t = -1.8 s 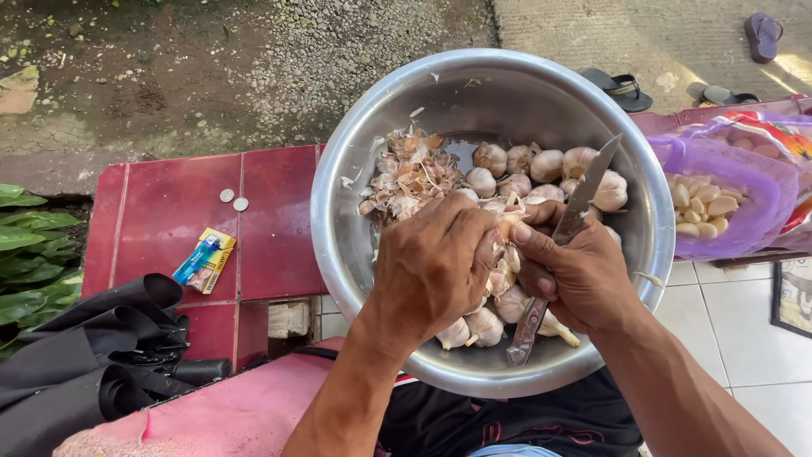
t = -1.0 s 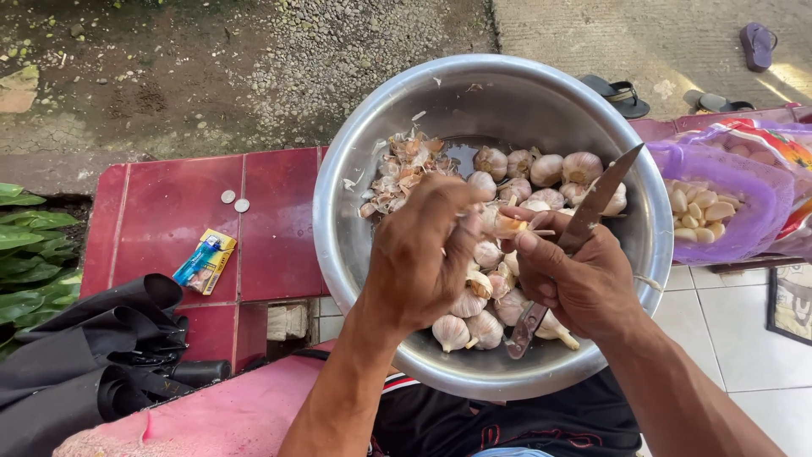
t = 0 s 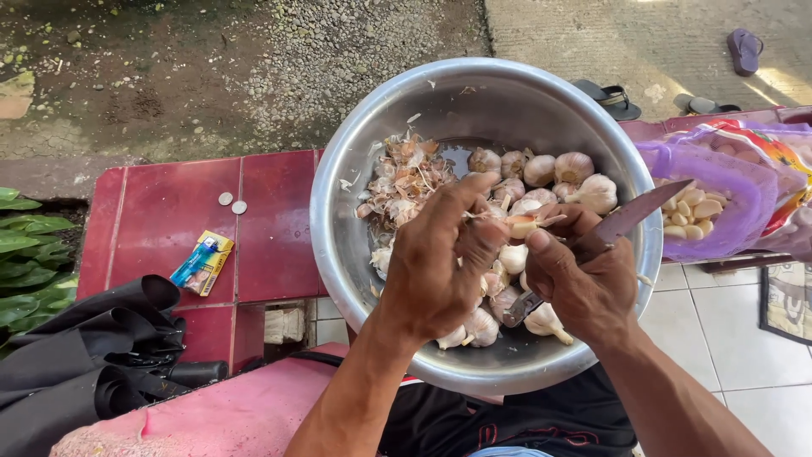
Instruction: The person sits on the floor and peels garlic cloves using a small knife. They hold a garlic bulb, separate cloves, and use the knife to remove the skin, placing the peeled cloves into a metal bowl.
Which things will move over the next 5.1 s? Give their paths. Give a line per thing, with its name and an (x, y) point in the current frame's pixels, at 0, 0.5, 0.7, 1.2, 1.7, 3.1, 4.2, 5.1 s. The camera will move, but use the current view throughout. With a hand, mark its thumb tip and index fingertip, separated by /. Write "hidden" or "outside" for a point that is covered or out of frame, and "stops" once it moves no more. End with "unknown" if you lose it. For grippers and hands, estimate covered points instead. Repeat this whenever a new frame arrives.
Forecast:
small kitchen knife: (591, 245) (596, 257) (606, 263) (595, 247) (596, 248) (640, 258) (586, 272) (579, 284)
garlic clove: (520, 226) (523, 231) (527, 238) (516, 228) (532, 237) hidden hidden hidden
garlic clove: hidden hidden hidden hidden hidden (503, 225) (539, 251) (551, 255)
left hand: (497, 221)/(493, 178) (500, 224)/(506, 222) (503, 233)/(512, 238) (489, 221)/(493, 229) (477, 218)/(488, 224) (500, 239)/(512, 211) (537, 257)/(536, 263) (548, 258)/(545, 246)
right hand: (536, 232)/(533, 228) (534, 241)/(539, 231) (538, 247)/(541, 238) (547, 240)/(552, 211) (540, 249)/(540, 202) (573, 256)/(571, 239) (546, 259)/(542, 257) (553, 258)/(548, 279)

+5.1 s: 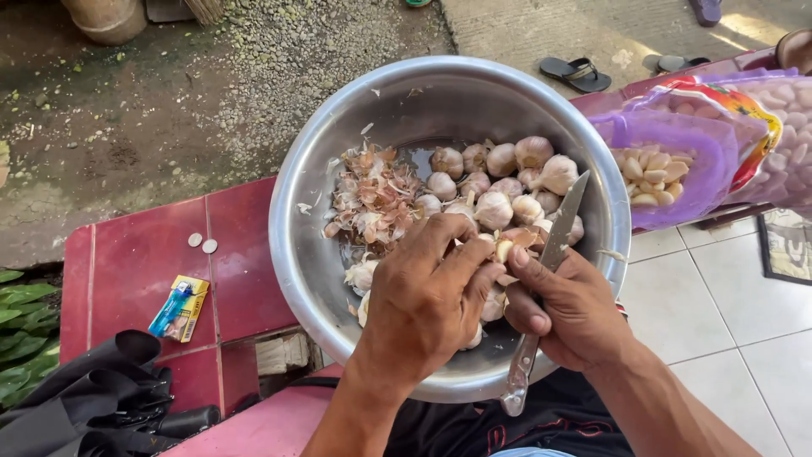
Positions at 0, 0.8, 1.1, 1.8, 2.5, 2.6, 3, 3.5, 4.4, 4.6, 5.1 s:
small kitchen knife: (546, 273) (562, 272) (555, 273) (583, 272) (611, 276) (609, 274) (597, 286) (588, 287) (601, 273) (602, 273) (594, 273)
garlic clove: (506, 250) (505, 263) (499, 265) (509, 285) (506, 285) (503, 281) (508, 266) (503, 268) hidden hidden hidden
left hand: (494, 257)/(491, 245) (502, 264)/(497, 259) (479, 251)/(475, 263) (493, 277)/(489, 288) (494, 259)/(489, 281) (492, 251)/(494, 276) (483, 249)/(504, 274) (492, 260)/(493, 221) (490, 254)/(502, 239) (509, 277)/(515, 265) (509, 283)/(521, 258)
right hand: (515, 250)/(514, 273) (512, 269)/(512, 249) (501, 281)/(505, 225) (516, 299)/(525, 236) (523, 306)/(537, 255) (523, 298)/(531, 257) (521, 282)/(525, 265) (509, 286)/(515, 266) (545, 271)/(534, 245) (544, 265)/(539, 246) (544, 270)/(550, 258)

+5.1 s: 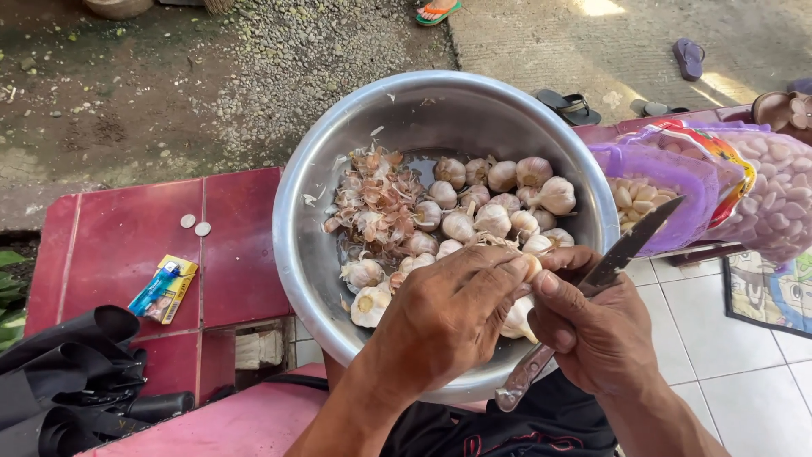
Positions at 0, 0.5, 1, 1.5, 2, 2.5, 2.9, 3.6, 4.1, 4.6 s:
small kitchen knife: (590, 287) (586, 291) (575, 294) (576, 293) (576, 297) (592, 285) (592, 283) (612, 277) (694, 232) (709, 345)
garlic clove: (529, 268) (531, 270) (520, 273) (523, 274) (528, 289) (533, 286) (526, 277) (552, 271) hidden hidden
left hand: (517, 285)/(531, 261) (514, 279)/(528, 274) (508, 268)/(506, 277) (496, 287)/(498, 281) (497, 294)/(498, 300) (513, 286)/(522, 279) (503, 264)/(497, 256) (461, 236)/(458, 232) (407, 249)/(409, 222) (388, 286)/(396, 285)
right hand: (543, 280)/(550, 270) (546, 285)/(540, 252) (533, 287)/(531, 263) (530, 284)/(541, 263) (546, 296)/(530, 271) (539, 294)/(540, 278) (541, 285)/(535, 268) (562, 279)/(555, 257) (652, 218)/(659, 213) (675, 266)/(678, 244)

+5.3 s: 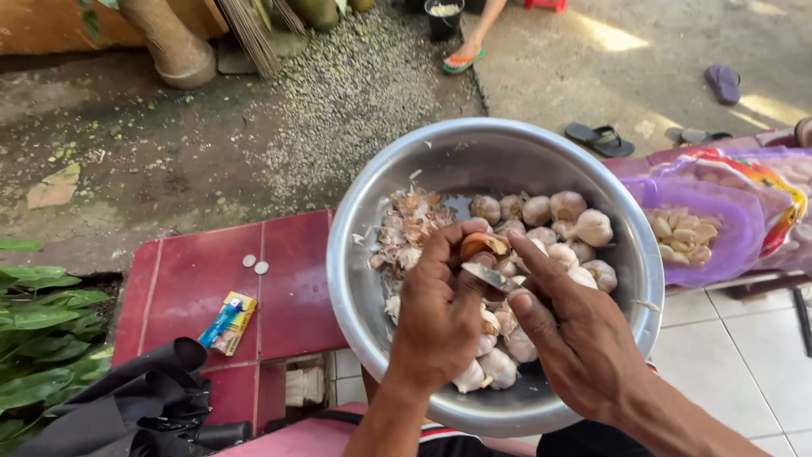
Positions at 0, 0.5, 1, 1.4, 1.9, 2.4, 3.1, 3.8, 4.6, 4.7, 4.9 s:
small kitchen knife: (510, 287) (529, 289) (532, 293) (544, 307) (525, 311) (556, 298) (610, 315) (585, 296) (601, 301) (600, 306) (593, 317)
garlic clove: (483, 245) (508, 259) (512, 266) (540, 278) (527, 284) (541, 303) (545, 289) (532, 291) (535, 279) (532, 285) (526, 295)
left hand: (492, 257)/(493, 232) (503, 279)/(510, 246) (511, 280)/(513, 249) (538, 294)/(534, 253) (529, 301)/(521, 265) (549, 311)/(547, 281) (554, 296)/(550, 277) (509, 274)/(518, 257) (531, 282)/(528, 274) (521, 283)/(516, 291) (512, 291)/(509, 295)
right hand: (521, 296)/(514, 230) (538, 303)/(523, 250) (538, 308)/(516, 257) (554, 321)/(531, 275) (533, 322)/(524, 284) (579, 307)/(585, 328) (569, 283)/(537, 282) (552, 294)/(530, 274) (550, 294)/(536, 271) (547, 301)/(536, 277) (545, 311)/(527, 283)

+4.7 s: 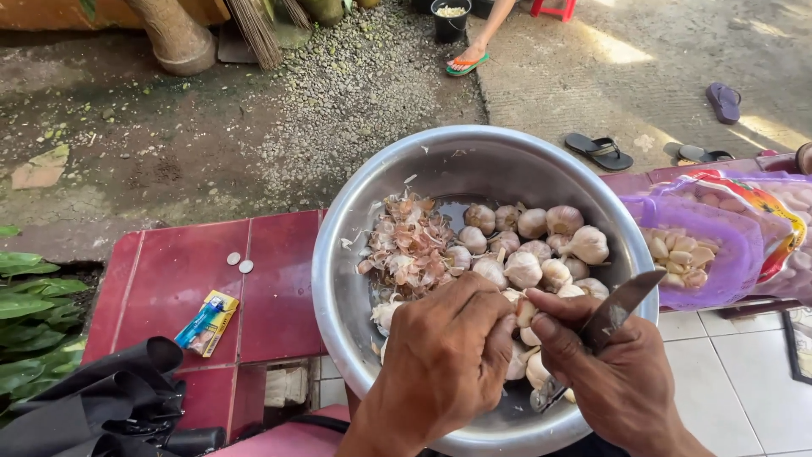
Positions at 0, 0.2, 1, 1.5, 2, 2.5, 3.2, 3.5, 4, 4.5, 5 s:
small kitchen knife: (594, 334) (586, 346) (585, 333) (596, 333) (685, 323) (629, 329) (552, 329) (558, 336) (554, 346) (570, 332) (564, 330)
garlic clove: (524, 310) (518, 320) (530, 325) (533, 302) (620, 302) hidden hidden hidden hidden hidden hidden
garlic clove: hidden hidden hidden hidden hidden hidden (505, 315) (511, 321) (526, 323) (532, 322) (515, 321)
left hand: (513, 313)/(507, 320) (503, 319)/(499, 323) (517, 314)/(515, 331) (518, 310)/(523, 335) (434, 281)/(431, 264) (481, 286)/(493, 266) (512, 346)/(521, 309) (533, 345)/(527, 313) (514, 310)/(528, 302) (541, 344)/(538, 310) (490, 290)/(488, 296)
right hand: (539, 326)/(529, 299) (537, 336)/(519, 305) (549, 323)/(533, 310) (546, 317)/(531, 296) (639, 308)/(625, 299) (578, 310)/(575, 287) (516, 298)/(520, 304) (520, 312)/(528, 318) (521, 322)/(520, 331) (559, 306)/(520, 290) (530, 322)/(516, 306)

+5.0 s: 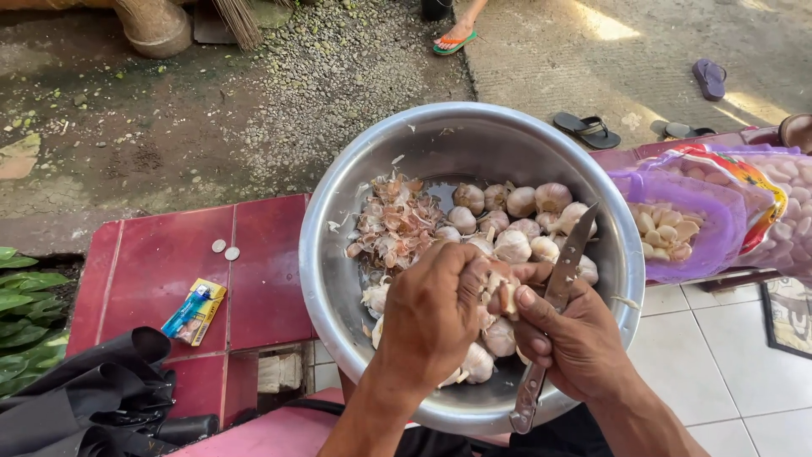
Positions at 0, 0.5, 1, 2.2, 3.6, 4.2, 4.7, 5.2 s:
small kitchen knife: (553, 302) (568, 296) (552, 261) (541, 260) (666, 292) (601, 309) (739, 241) (525, 298)
garlic clove: (505, 294) (522, 283) (489, 251) (477, 264) (613, 269) (553, 302) hidden hidden
garlic clove: hidden hidden hidden hidden hidden hidden (419, 247) (466, 265)
left hand: (479, 263)/(477, 270) (506, 279)/(497, 293) (482, 256)/(466, 270) (464, 266)/(464, 254) (456, 258)/(449, 260) (535, 299)/(526, 306) (428, 257)/(441, 242) (468, 274)/(472, 264)
right hand: (520, 294)/(506, 280) (526, 278)/(523, 280) (492, 251)/(498, 253) (489, 265)/(488, 253) (634, 269)/(607, 274) (574, 301)/(533, 284) (691, 216)/(689, 208) (480, 281)/(468, 294)

